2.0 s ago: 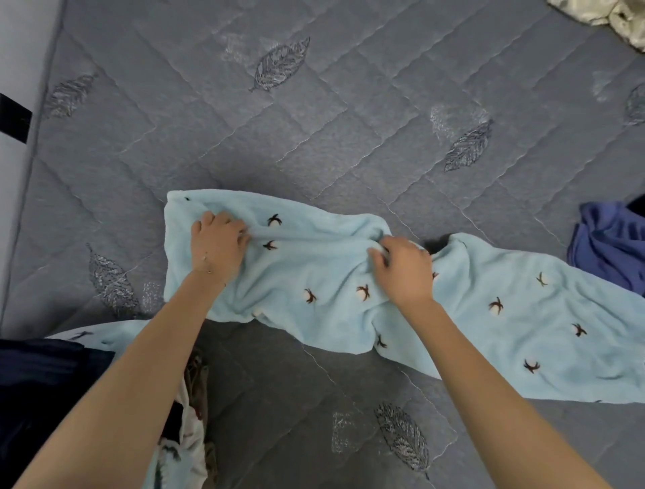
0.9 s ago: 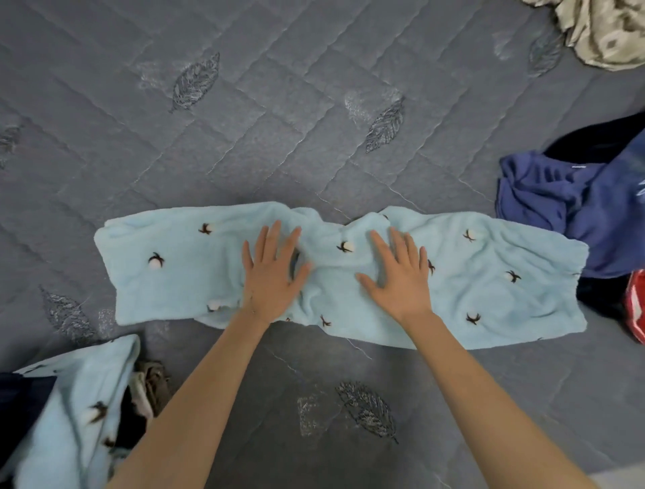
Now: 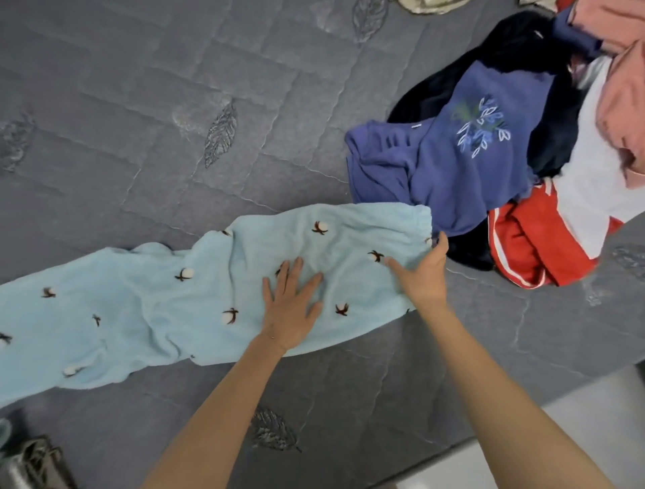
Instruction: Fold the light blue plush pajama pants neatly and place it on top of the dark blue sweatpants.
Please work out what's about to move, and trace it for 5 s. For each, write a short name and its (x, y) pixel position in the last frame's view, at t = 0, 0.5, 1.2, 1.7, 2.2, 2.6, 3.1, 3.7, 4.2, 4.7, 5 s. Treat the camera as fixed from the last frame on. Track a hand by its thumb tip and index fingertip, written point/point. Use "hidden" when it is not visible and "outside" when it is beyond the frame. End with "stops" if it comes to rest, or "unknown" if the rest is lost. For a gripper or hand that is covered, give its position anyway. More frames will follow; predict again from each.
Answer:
light blue plush pajama pants: (197, 300) (203, 300) (277, 274) (254, 278) (254, 278) (254, 278) (254, 278) (224, 295) (223, 297) (265, 282) (265, 282)
left hand: (323, 299)/(319, 270) (356, 268)/(341, 236) (461, 245)/(434, 206) (349, 259)/(325, 226) (181, 304)/(152, 277) (95, 343)/(71, 321) (81, 350)/(53, 331) outside (6, 378)/outside (150, 316)/(144, 286) (246, 287)/(237, 253)
right hand: (382, 257)/(433, 235) (392, 235)/(405, 233) (512, 192)/(527, 209) (400, 239)/(425, 190) (254, 291)/(261, 241) (179, 322)/(178, 271) (204, 333)/(174, 292) (170, 327)/(170, 313) (131, 368)/(162, 329) (225, 305)/(234, 264) (324, 271)/(342, 229)

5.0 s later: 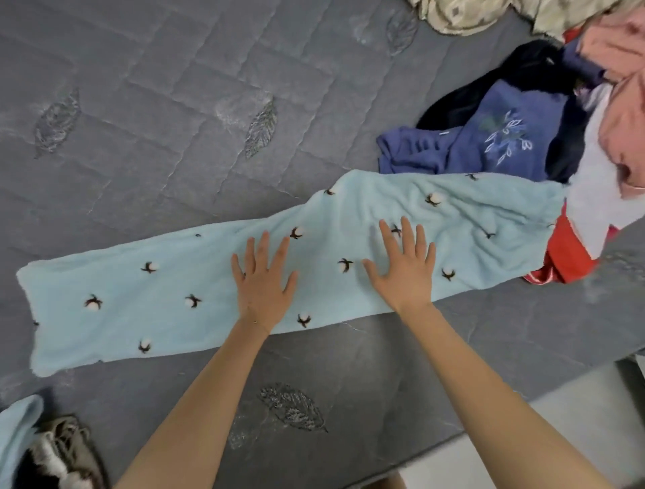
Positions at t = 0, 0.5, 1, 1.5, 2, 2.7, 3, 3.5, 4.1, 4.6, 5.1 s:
light blue plush pajama pants: (302, 267) (302, 267) (309, 263) (301, 261) (251, 277) (192, 284) (186, 289) (165, 292) (179, 292) (183, 288) (191, 295)
left hand: (294, 270)/(282, 239) (431, 249)/(425, 217) (474, 239)/(457, 218) (363, 236)/(338, 217) (220, 267)/(204, 264) (32, 301)/(27, 295) (45, 305)/(4, 290) (266, 346)/(265, 318) (297, 349)/(302, 352) (242, 306)/(224, 281) (211, 303)/(193, 278)
right hand: (365, 258)/(384, 221) (485, 233)/(513, 193) (503, 203)/(516, 210) (341, 202)/(345, 222) (279, 258)/(270, 237) (184, 305)/(208, 265) (180, 314)/(202, 273) (260, 270)/(263, 247) (274, 218)/(278, 222) (244, 242)/(264, 231) (271, 267)/(275, 245)

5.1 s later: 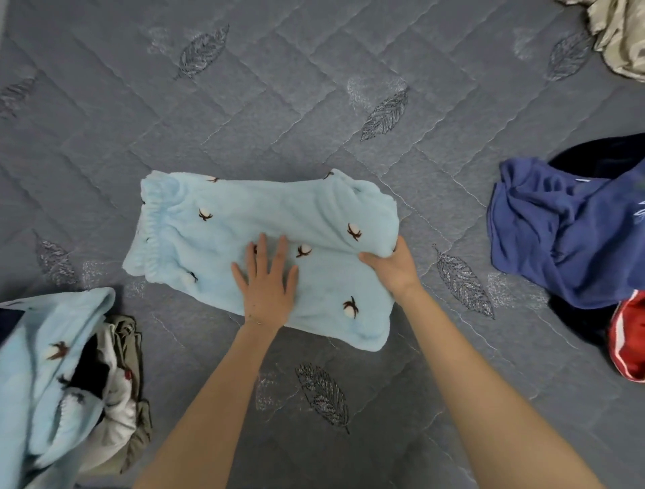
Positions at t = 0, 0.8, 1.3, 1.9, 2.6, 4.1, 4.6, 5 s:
light blue plush pajama pants: (272, 252) (362, 275) (311, 255) (296, 258) (290, 273) (260, 329) outside hidden
left hand: (295, 267)/(281, 237) (382, 301)/(382, 261) (262, 213)/(291, 220) (255, 253)/(255, 219) (247, 273)/(244, 270) (182, 342)/(211, 308) outside unknown
right hand: (359, 254)/(370, 234) (435, 263)/(466, 256) (274, 241)/(283, 216) (304, 248)/(306, 225) (304, 235)/(320, 211) (315, 301)/(320, 262) outside unknown

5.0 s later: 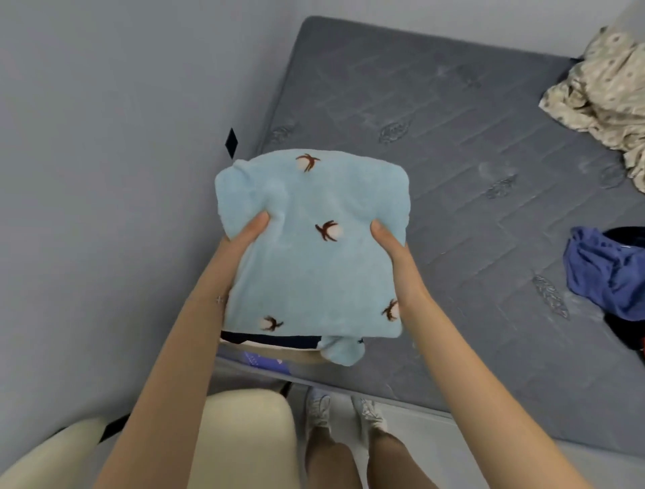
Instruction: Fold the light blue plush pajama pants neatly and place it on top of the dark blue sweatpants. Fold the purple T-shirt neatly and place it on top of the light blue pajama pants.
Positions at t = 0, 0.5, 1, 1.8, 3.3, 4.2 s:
light blue plush pajama pants: (316, 245) (279, 275) (277, 279) (280, 264) (277, 290) (277, 290)
left hand: (271, 216)/(274, 221) (234, 245)/(244, 251) (234, 252)/(237, 258) (242, 258)/(238, 261) (258, 252)/(228, 220) (593, 341)/(564, 285)
right hand: (371, 226)/(361, 216) (311, 258)/(319, 253) (305, 264)/(326, 263) (313, 276)/(341, 268) (323, 272)/(359, 243) (632, 371)/outside

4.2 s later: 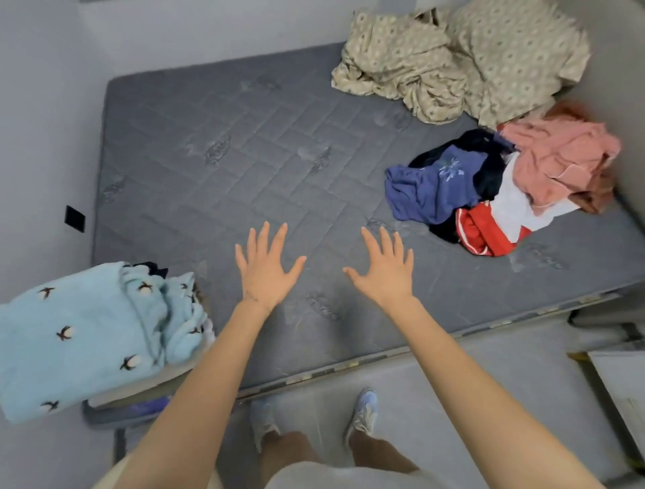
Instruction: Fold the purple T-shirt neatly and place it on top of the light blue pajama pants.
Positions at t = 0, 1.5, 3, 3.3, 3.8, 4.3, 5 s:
purple embroidered T-shirt: (435, 187) (435, 187) (381, 227) (346, 236) (315, 253) (328, 260) (313, 282)
left hand: (302, 258)/(283, 226) (461, 185)/(441, 169) (393, 173)/(396, 188) (335, 191)/(326, 213) (294, 206)/(287, 227) (308, 217)/(295, 224) (287, 268)/(268, 263)
right hand: (347, 266)/(366, 225) (500, 185)/(508, 161) (416, 167)/(422, 172) (367, 172)/(373, 181) (346, 190)/(351, 199) (344, 200)/(348, 208) (333, 237)/(341, 231)

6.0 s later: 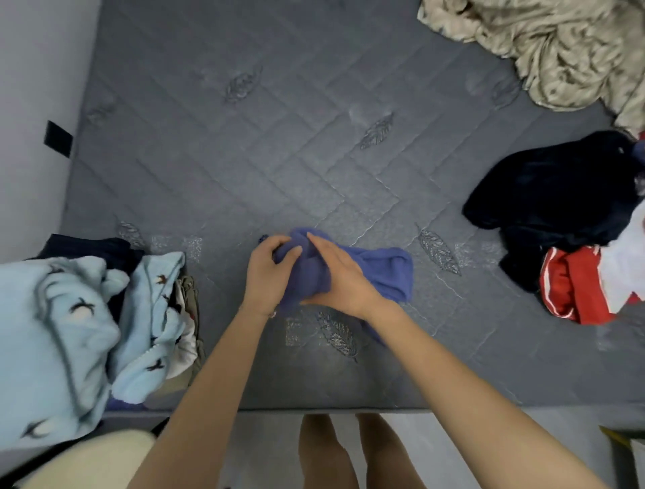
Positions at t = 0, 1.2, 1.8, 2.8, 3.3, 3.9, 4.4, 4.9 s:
purple embroidered T-shirt: (328, 270) (323, 246) (355, 257) (365, 247) (440, 301) outside (346, 284) (343, 267)
left hand: (296, 248)/(296, 251) (323, 143)/(310, 170) (334, 215)/(331, 230) (267, 223)/(269, 231) (260, 184)/(256, 218) unknown
right hand: (299, 296)/(310, 236) (377, 162)/(416, 103) (391, 157)/(401, 170) (436, 163)/(463, 159) (634, 205)/outside outside (426, 167)/(434, 175) (384, 182)/(395, 168)

